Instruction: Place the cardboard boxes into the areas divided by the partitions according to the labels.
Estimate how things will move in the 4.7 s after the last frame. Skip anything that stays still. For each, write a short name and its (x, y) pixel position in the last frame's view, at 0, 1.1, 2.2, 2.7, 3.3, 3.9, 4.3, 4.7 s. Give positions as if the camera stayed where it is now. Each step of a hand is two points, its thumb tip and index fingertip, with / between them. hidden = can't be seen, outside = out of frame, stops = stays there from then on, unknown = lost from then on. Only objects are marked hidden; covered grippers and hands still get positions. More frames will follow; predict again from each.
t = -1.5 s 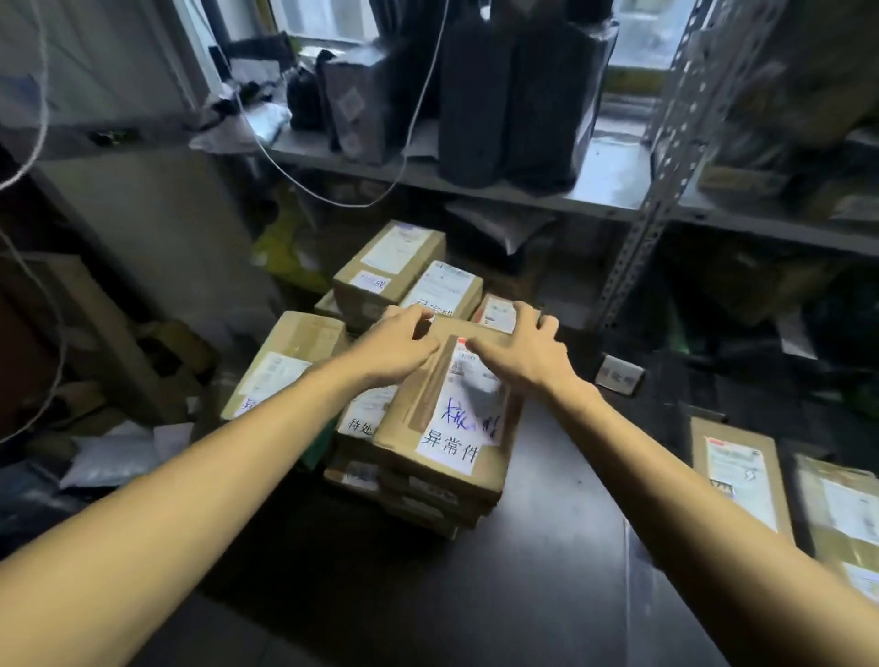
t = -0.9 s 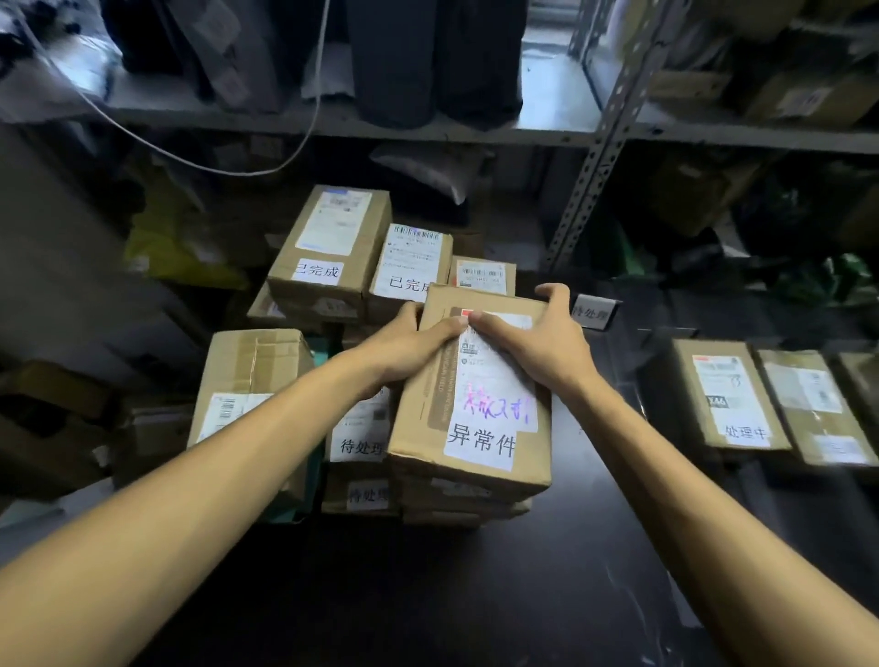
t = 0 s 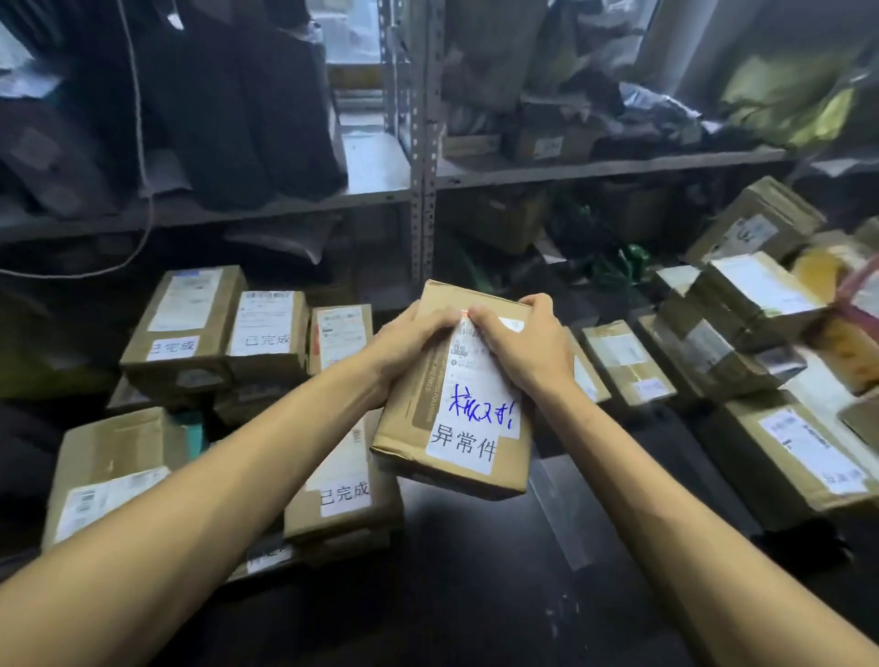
large cardboard box with blue handwriting, labeled 异常件: (460, 389) (637, 327) (683, 273) (769, 228) (771, 265) (769, 267) (779, 272) (806, 334)
left hand: (464, 315)/(460, 324) (652, 269)/(595, 270) (693, 223)/(670, 239) (781, 169)/(765, 189) (779, 207)/(738, 233) (776, 209)/(734, 230) (787, 214)/(744, 235) (819, 281)/(769, 300)
right hand: (475, 303)/(517, 302) (641, 330)/(678, 286) (765, 240)/(758, 217) (876, 170)/(849, 165) (862, 221)/(846, 210) (839, 235)/(838, 220) (861, 245)/(861, 219) outside

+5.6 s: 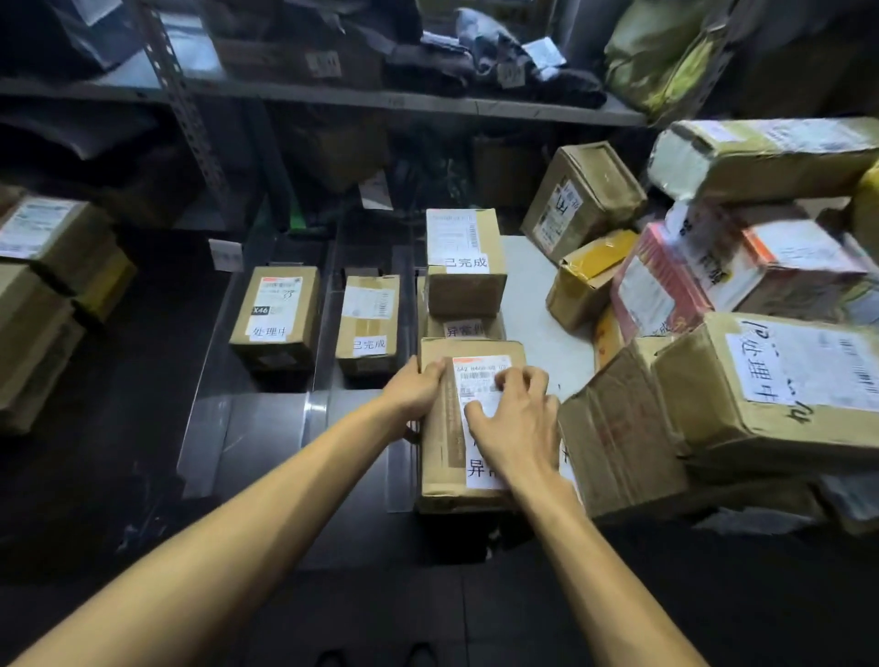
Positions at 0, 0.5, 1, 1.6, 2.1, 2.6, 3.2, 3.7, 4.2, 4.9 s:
large cardboard box with blue handwriting, labeled 异常件: (474, 424) (475, 416) (472, 402) stops
small cardboard box with pale label, marked 已完成: (464, 254) (464, 254) (464, 254) (454, 252) (376, 242) (372, 277) stops
left hand: (442, 352)/(435, 361) (449, 357)/(428, 352) (436, 224)/(432, 208) (389, 228)/(404, 233) (332, 237)/(337, 243) (339, 270)/(345, 272) (187, 217)/(209, 221) outside outside outside
right hand: (476, 397)/(502, 378) (494, 369)/(493, 366) (456, 239)/(480, 220) (423, 246)/(450, 211) (340, 243)/(378, 209) (350, 276)/(370, 250) (207, 204)/(215, 211) outside outside outside

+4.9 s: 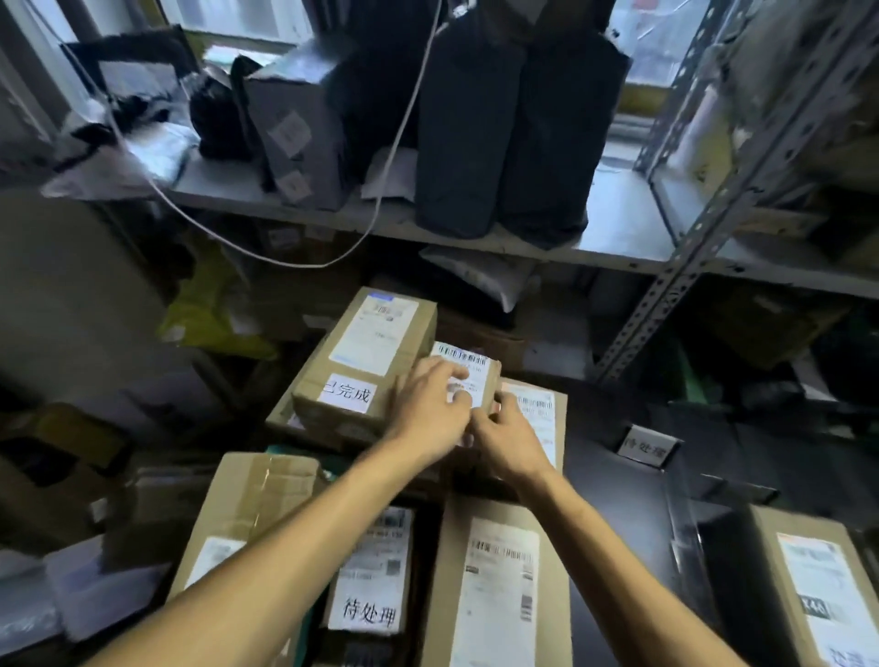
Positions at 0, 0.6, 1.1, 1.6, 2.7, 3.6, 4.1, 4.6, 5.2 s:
small cardboard box with barcode label, marked 已完成: (463, 381) (572, 409) (868, 635) outside outside stops
small cardboard box labeled 处理中: (533, 419) (533, 419) (533, 419) (533, 419) (533, 419) (533, 419) (529, 431) (582, 402) (869, 619)
left hand: (454, 389)/(466, 373) (544, 381)/(550, 354) (875, 655)/outside outside outside (532, 601)/(540, 546) (512, 434)/(508, 398) (552, 397)/(563, 376) (850, 584)/(815, 548)
right hand: (468, 409)/(476, 394) (517, 443)/(607, 398) outside outside outside (613, 568)/(597, 523) (544, 453)/(556, 425) (548, 441)/(606, 397) (775, 640)/outside

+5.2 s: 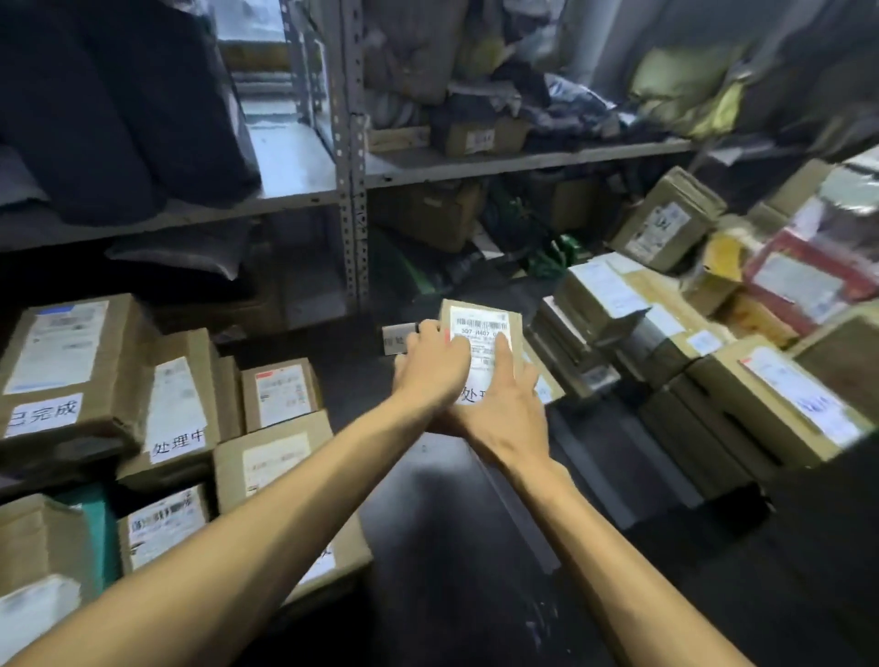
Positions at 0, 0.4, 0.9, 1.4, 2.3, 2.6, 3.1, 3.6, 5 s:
small cardboard box labeled 处理中: (479, 355) (605, 387) (601, 362) (525, 332) stops
medium cardboard box with blue-topped label, marked 已完成: (69, 378) (69, 378) (69, 378) (69, 378) (69, 378) (69, 378) (69, 378) (69, 378) (447, 362)
left hand: (453, 338)/(447, 332) (572, 356)/(576, 367) (567, 344)/(595, 351) (519, 301)/(515, 313) (484, 367)/(486, 360) (344, 500)/(368, 476) (96, 525)/(128, 493) outside (404, 362)/(387, 356)
right hand: (430, 392)/(507, 328) (573, 429)/(650, 346) (592, 387)/(622, 324) (535, 344)/(532, 305) (511, 338)/(500, 366) (373, 442)/(382, 464) (147, 481)/(141, 486) (94, 383)/(115, 351) (489, 399)/(500, 348)

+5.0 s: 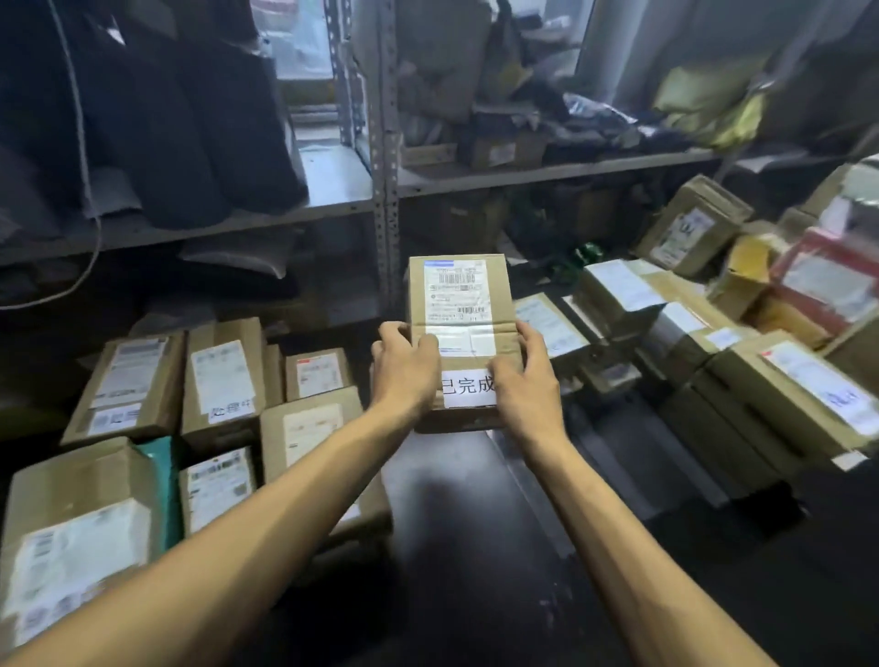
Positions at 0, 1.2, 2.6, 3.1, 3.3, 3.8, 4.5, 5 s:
medium cardboard box with blue-topped label, marked 已完成: (463, 337) (632, 257) (684, 293) (685, 295) (690, 291) (652, 240) (615, 263) (633, 259)
left hand: (422, 329)/(409, 327) (617, 228)/(599, 250) (697, 287)/(656, 266) (706, 294)/(672, 271) (710, 292)/(688, 267) (672, 237)/(666, 214) (637, 256)/(619, 234) (653, 232)/(626, 219)
right hand: (496, 361)/(508, 320) (688, 259)/(688, 236) (739, 281)/(729, 267) (745, 288)/(730, 273) (751, 286)/(735, 270) (714, 227)/(702, 208) (672, 259)/(658, 238) (670, 231)/(652, 224)

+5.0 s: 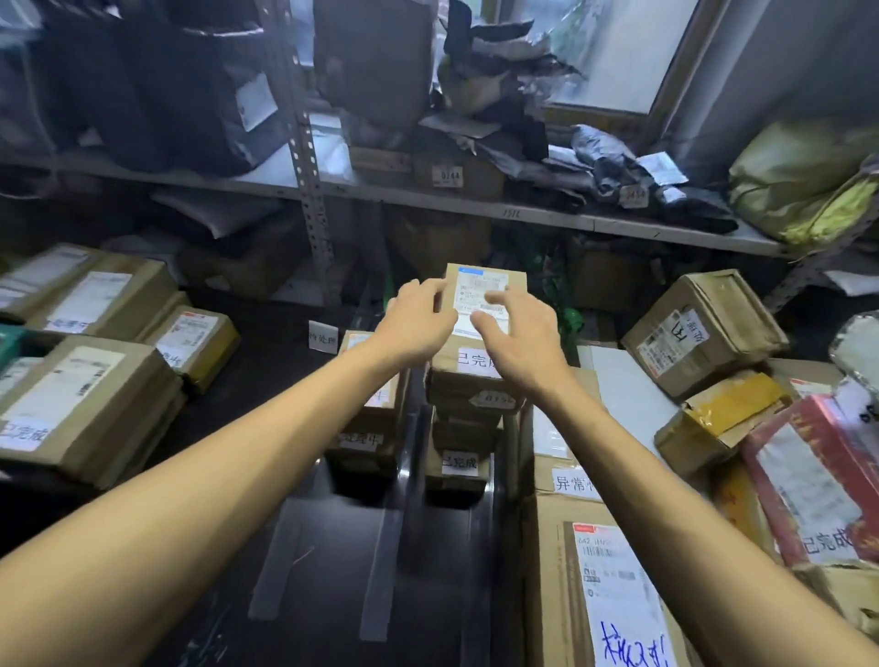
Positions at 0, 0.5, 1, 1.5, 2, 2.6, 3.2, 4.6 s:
taped cardboard box labeled 异常件: hidden outside outside outside outside outside (274, 525) (572, 391)
left hand: (451, 302)/(448, 279) (98, 338)/(137, 323) outside outside outside outside/(13, 314) (243, 421)/(300, 448) (595, 393)/(591, 362)
right hand: (476, 309)/(484, 295) (133, 309)/(134, 309) outside outside outside outside (260, 523)/(328, 508) (578, 410)/(597, 365)

